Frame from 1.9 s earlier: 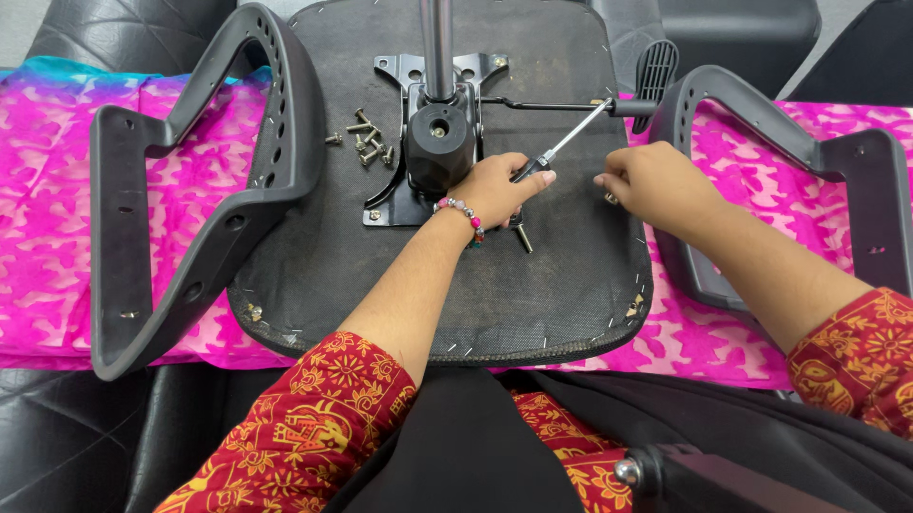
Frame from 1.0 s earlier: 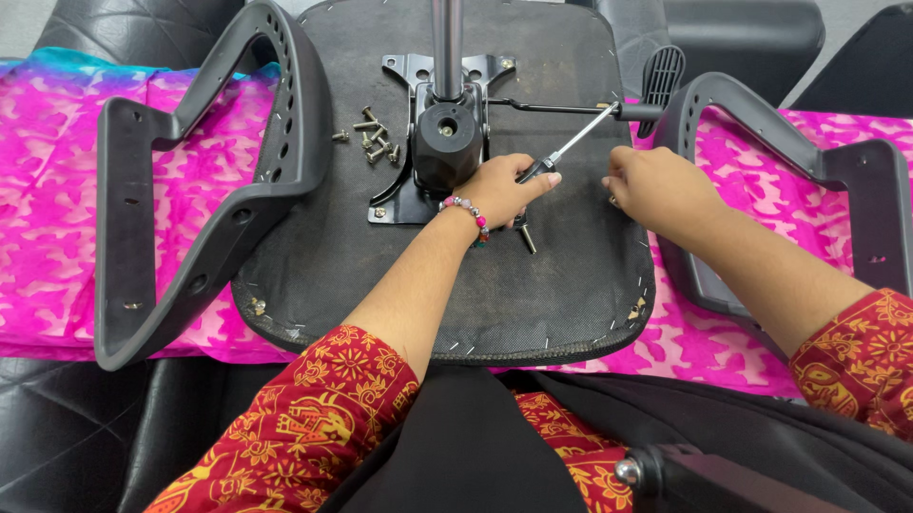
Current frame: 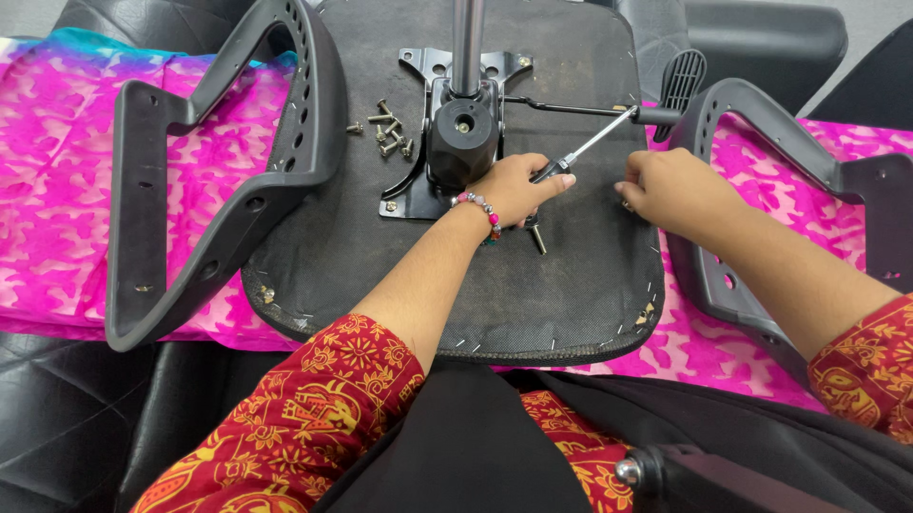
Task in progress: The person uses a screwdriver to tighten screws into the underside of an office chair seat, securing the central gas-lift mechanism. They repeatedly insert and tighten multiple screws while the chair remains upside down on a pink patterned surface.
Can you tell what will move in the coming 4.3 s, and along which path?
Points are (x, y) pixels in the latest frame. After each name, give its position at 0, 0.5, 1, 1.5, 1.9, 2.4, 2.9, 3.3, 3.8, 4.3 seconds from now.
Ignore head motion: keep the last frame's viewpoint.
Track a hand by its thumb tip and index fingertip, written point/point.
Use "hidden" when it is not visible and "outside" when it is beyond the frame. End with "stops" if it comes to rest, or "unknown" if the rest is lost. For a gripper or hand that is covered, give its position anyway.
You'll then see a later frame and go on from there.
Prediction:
black-handled screwdriver: (565, 162) (566, 163) (566, 164) (566, 165) (565, 157) (557, 135) (640, 115) (713, 5) outside (683, 3)
long silver screw: (628, 202) (628, 203) (628, 203) (627, 157) (592, 175) (556, 186) stops
silver screw: (621, 108) (621, 108) (621, 108) (621, 108) (621, 108) (621, 108) (621, 108) (621, 108) (625, 99) (629, 90)
left hand: (573, 180)/(550, 194) (575, 181)/(553, 193) (575, 181)/(550, 195) (576, 180)/(554, 193) (575, 173)/(552, 185) (569, 146)/(557, 134) (619, 77)/(640, 100) (594, 64)/(595, 60) (621, 79)/(625, 47) (620, 84)/(614, 51)
right hand: (623, 191)/(638, 188) (625, 194)/(616, 191) (631, 201)/(649, 199) (635, 163)/(624, 152) (595, 182)/(599, 171) (585, 168)/(600, 125) (627, 113)/(633, 78) (671, 19)/outside (660, 11)/outside (664, 25)/(674, 12)

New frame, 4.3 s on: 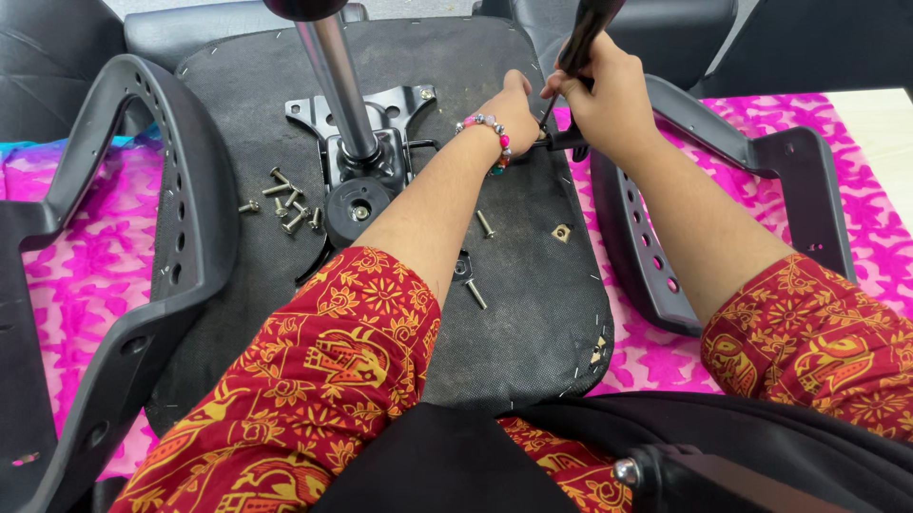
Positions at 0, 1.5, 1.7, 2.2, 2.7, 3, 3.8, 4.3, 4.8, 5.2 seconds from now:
black-handled screwdriver: (575, 54) (574, 44) (579, 47) (566, 42) (575, 31) (573, 37) (577, 41) (571, 42) (580, 29) (587, 39)
left hand: (532, 125)/(520, 91) (532, 128)/(531, 106) (529, 126)/(528, 107) (537, 133)/(530, 109) (536, 131)/(534, 114) stops
right hand: (561, 76)/(568, 64) (548, 55)/(555, 58) (549, 63)/(557, 49) (535, 64)/(545, 47) (552, 57)/(556, 45) (562, 68)/(551, 54) (547, 69)/(544, 68) (550, 86)/(536, 80) (567, 60)/(559, 34) (557, 41)/(571, 43)

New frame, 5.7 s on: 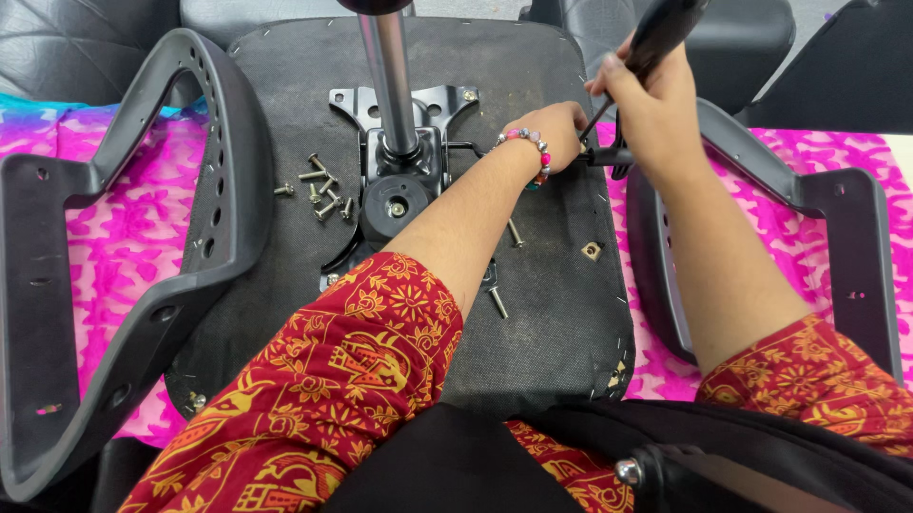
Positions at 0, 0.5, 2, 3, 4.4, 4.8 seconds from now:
black-handled screwdriver: (641, 60) (608, 59) (611, 52) (637, 56) (618, 41) (631, 42)
left hand: (581, 148)/(580, 128) (570, 144)/(580, 127) (574, 144)/(574, 151) (571, 147)/(576, 142) stops
right hand: (608, 61)/(622, 48) (575, 82)/(610, 50) (602, 57)/(598, 39) (623, 72)/(662, 27) (600, 53)/(628, 21) (605, 33)/(627, 37)

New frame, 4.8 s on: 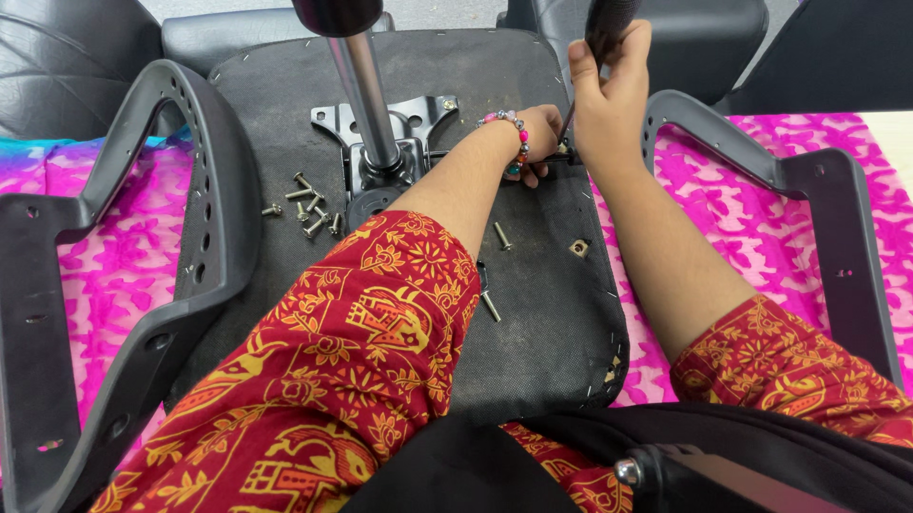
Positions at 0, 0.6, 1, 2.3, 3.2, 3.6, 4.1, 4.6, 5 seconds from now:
black-handled screwdriver: (599, 43) (597, 58) (584, 45) (599, 188) (641, 61) (629, 50) (614, 45) (622, 53) (605, 45)
right hand: (573, 35)/(595, 38) (560, 53)/(574, 40) (567, 66)/(589, 45) (574, 203)/(610, 165) (611, 63)/(640, 57) (599, 52)/(631, 30) (582, 56)/(617, 35) (585, 43)/(599, 41) (569, 50)/(585, 52)

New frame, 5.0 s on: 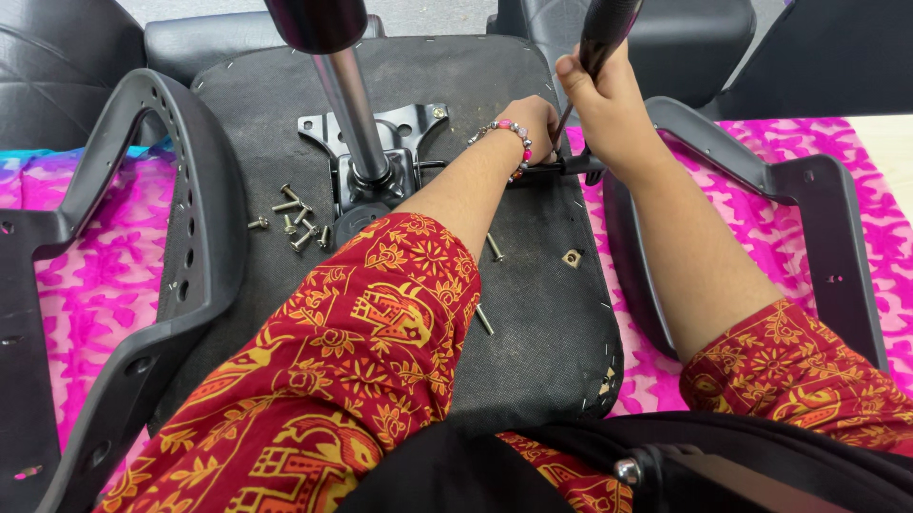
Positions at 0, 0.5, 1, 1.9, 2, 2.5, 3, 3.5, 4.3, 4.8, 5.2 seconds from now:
black-handled screwdriver: (595, 54) (607, 54) (615, 51) (600, 52) (594, 53) (588, 46) (596, 58) (569, 50) (572, 58) (583, 60) (569, 62)
left hand: (551, 159)/(551, 148) (550, 159)/(554, 151) (557, 158)/(556, 147) (566, 130)/(561, 135) (565, 129)/(556, 134) (560, 133)/(555, 137) (567, 134)/(562, 134) (566, 126)/(557, 133) stops
right hand: (560, 60)/(575, 61) (578, 50)/(603, 25) (588, 47)/(605, 50) (580, 57)/(594, 36) (574, 60)/(600, 46) (584, 60)/(573, 45) (567, 61)/(594, 58) (561, 74)/(556, 51) (552, 71)/(572, 58) (557, 69)/(567, 67) (546, 70)/(570, 73)

